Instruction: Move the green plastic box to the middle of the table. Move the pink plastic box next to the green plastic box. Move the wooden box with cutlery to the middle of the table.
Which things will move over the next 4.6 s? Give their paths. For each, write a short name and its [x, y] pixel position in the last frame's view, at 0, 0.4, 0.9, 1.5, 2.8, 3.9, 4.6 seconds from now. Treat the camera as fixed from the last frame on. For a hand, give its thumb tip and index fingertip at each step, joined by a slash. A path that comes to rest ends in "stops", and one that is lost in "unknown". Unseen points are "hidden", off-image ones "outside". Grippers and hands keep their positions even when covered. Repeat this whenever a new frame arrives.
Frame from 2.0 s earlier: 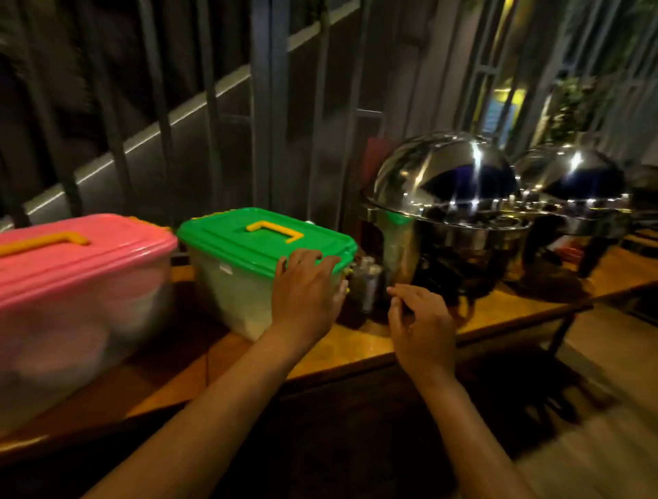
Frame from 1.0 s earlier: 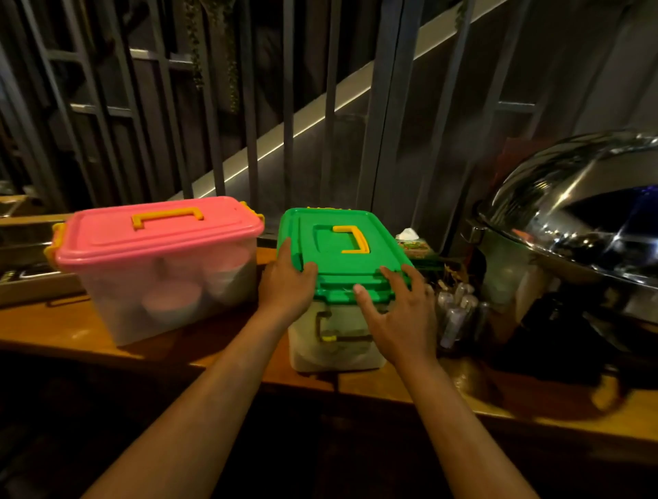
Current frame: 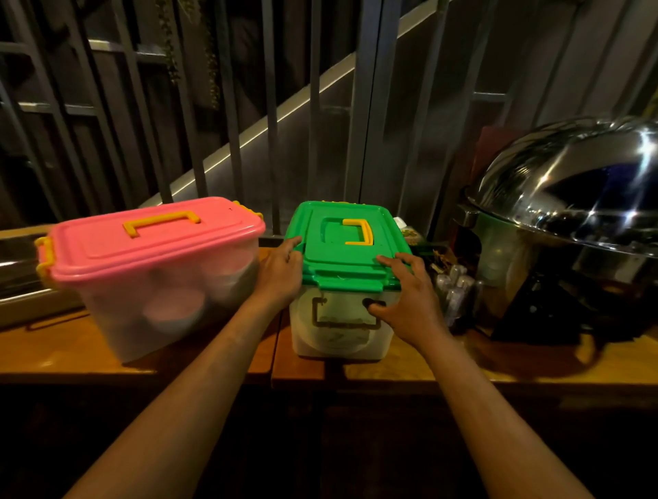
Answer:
plastic box with pink lid: [159, 270] [159, 270] [142, 270] [158, 263] [229, 267] [258, 269] [258, 269]
wooden box with dark chopsticks: [26, 280] [26, 280] [26, 280] [26, 280] [26, 280] [26, 280] outside
left hand: [294, 250]/[300, 236] [265, 268]/[270, 259] [56, 259]/[67, 245] [60, 238]/[64, 222] [195, 264]/[163, 241] outside outside
right hand: [366, 304]/[380, 257] [341, 279]/[356, 242] [127, 269]/[139, 238] [60, 280]/[83, 258] [239, 271]/[258, 253] outside outside

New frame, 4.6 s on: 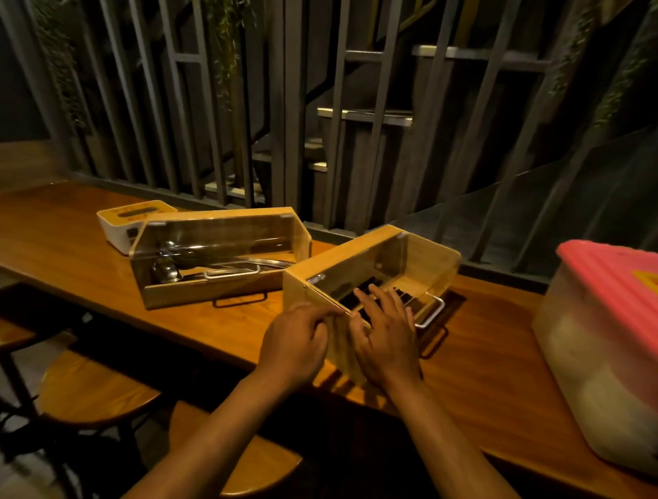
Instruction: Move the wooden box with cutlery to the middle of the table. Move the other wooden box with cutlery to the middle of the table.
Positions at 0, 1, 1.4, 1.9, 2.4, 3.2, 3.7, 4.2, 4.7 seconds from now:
wooden box with dark chopsticks: [370, 293] [418, 309] [461, 321] [464, 324] [466, 325] [512, 332] stops
wooden box with metal spoons: [218, 257] [218, 257] [218, 257] [218, 257] [218, 257] [218, 257] [251, 253] [241, 268] [267, 272]
left hand: [323, 314]/[342, 300] [403, 312]/[378, 289] [473, 332]/[437, 307] [491, 341]/[451, 313] [431, 341]/[414, 307] [132, 337]/[113, 299] [70, 288]/[66, 259] [148, 246]/[145, 238] [193, 262]/[193, 254]
right hand: [355, 309]/[355, 287] [439, 350]/[450, 321] [513, 375]/[525, 341] [532, 382]/[540, 347] [508, 365]/[515, 342] [206, 321]/[217, 291] [110, 250]/[147, 229] [187, 281]/[201, 256] [237, 301]/[257, 270]

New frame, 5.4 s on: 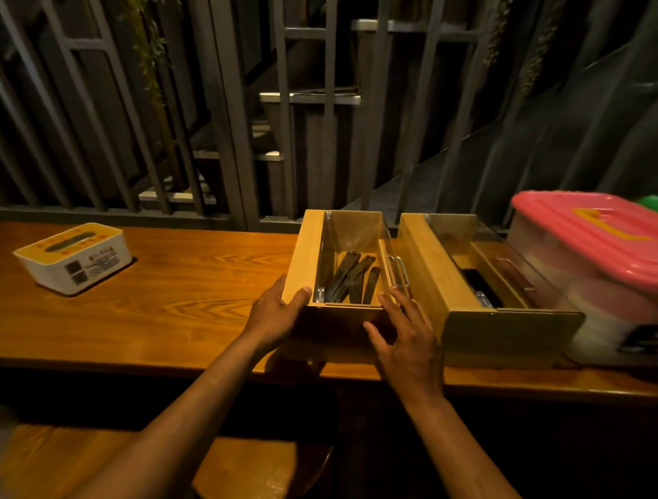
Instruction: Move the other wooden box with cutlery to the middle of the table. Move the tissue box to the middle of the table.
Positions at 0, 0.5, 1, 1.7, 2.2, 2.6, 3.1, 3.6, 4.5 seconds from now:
wooden box with metal spoons: [344, 283] [349, 280] [383, 291] stops
white tissue box with orange top: [75, 257] [75, 257] [75, 257] [75, 257] [81, 258] [122, 275] [215, 290] [242, 266] [265, 224]
left hand: [307, 283]/[296, 270] [319, 282]/[304, 270] [157, 313]/[158, 294] [1, 275]/outside [45, 247]/[44, 247] [95, 264]/[95, 259] [195, 283]/[183, 274] [223, 277]/[227, 258] [260, 249]/[259, 223]
right hand: [367, 327]/[381, 293] [377, 326]/[391, 291] [244, 324]/[255, 296] [76, 291]/[85, 273] [81, 284]/[92, 261] [100, 303]/[124, 267] [197, 316]/[220, 285] [254, 288]/[255, 257] [278, 258]/[276, 225]

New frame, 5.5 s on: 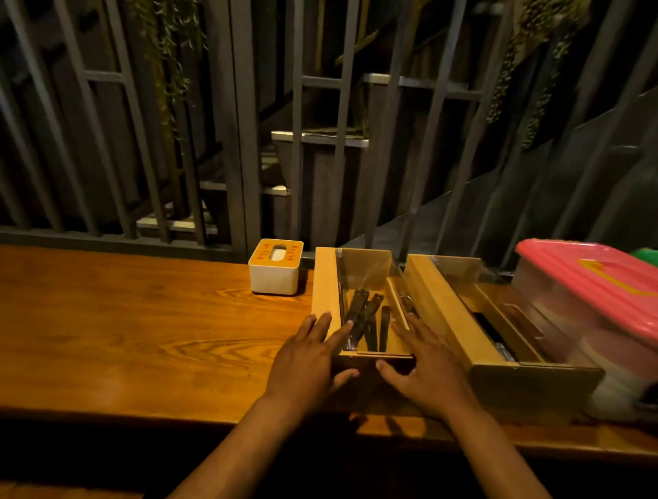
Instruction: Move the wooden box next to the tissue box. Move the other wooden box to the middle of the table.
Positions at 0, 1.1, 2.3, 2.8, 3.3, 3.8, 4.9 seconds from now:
wooden box with dark chopsticks: [499, 334] [499, 334] [482, 333] [472, 330] [451, 314] [445, 303] [461, 308]
wooden box with metal spoons: [362, 324] [344, 301] [338, 297] stops
left hand: [358, 364]/[351, 316] [323, 328]/[319, 289] [462, 362]/[455, 328] [500, 369]/[497, 334] [465, 345]/[463, 315] [453, 326]/[452, 298] [593, 343]/[590, 316]
right hand: [376, 363]/[390, 315] [353, 335]/[360, 291] [520, 359]/[509, 319] [528, 381]/[526, 329] [491, 359]/[493, 313] [477, 341]/[481, 299] outside

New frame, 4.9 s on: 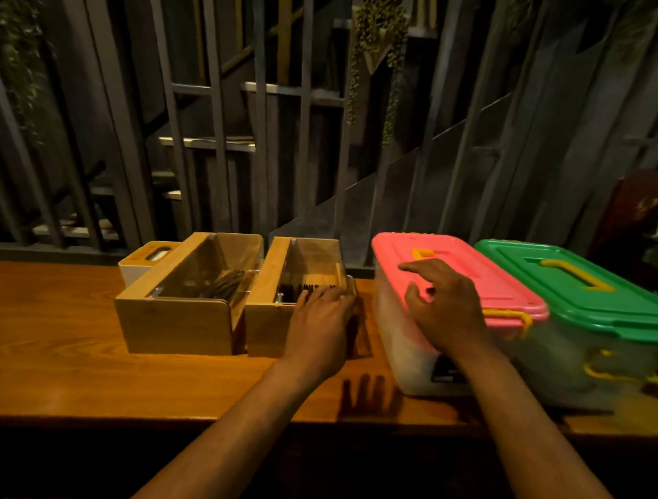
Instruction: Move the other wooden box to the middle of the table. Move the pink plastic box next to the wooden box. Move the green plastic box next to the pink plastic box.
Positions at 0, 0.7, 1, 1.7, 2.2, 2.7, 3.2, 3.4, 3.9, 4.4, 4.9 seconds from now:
plastic box with green lid: [576, 314] [576, 314] [576, 314] [576, 314] [576, 314] [576, 314] [576, 314] [584, 318] [568, 318] [536, 309] [514, 291]
plastic box with pink lid: [452, 309] [448, 304] [433, 305] [411, 287] [405, 280] [413, 283] stops
left hand: [354, 317]/[361, 293] [464, 332]/[446, 293] [452, 333]/[434, 296] [418, 300]/[402, 271] [408, 293]/[395, 264] [420, 289]/[405, 260] [635, 335]/[601, 302] outside/[628, 312] [611, 346]/[603, 312] [573, 330]/[566, 299] [541, 304]/[532, 276]
right hand: [413, 285]/[400, 262] [482, 345]/[477, 289] [470, 343]/[466, 290] [437, 306]/[438, 263] [428, 297]/[432, 256] [456, 315]/[453, 266] [638, 327]/[624, 295] outside/[650, 304] [644, 352]/[637, 299] [602, 337]/[597, 288] [568, 312]/[565, 271]

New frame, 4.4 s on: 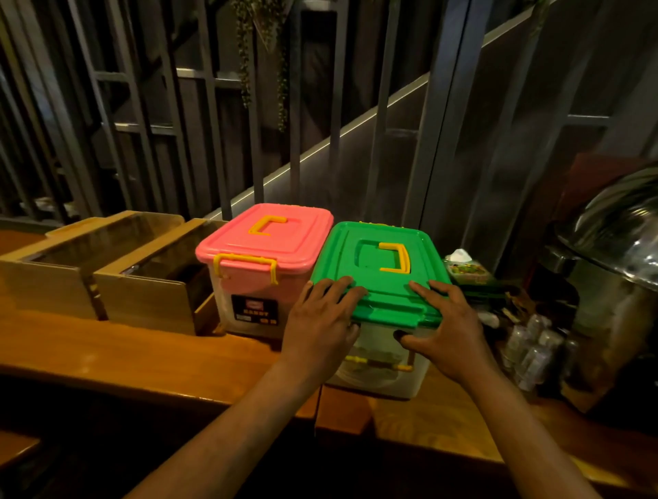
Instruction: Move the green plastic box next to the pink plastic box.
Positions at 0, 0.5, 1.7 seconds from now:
plastic box with green lid: [378, 303] [378, 284] [380, 276]
left hand: [354, 324]/[360, 291] [356, 296]/[361, 267] [362, 287]/[368, 258]
right hand: [398, 336]/[412, 283] [394, 309]/[407, 264] [394, 300]/[413, 254]

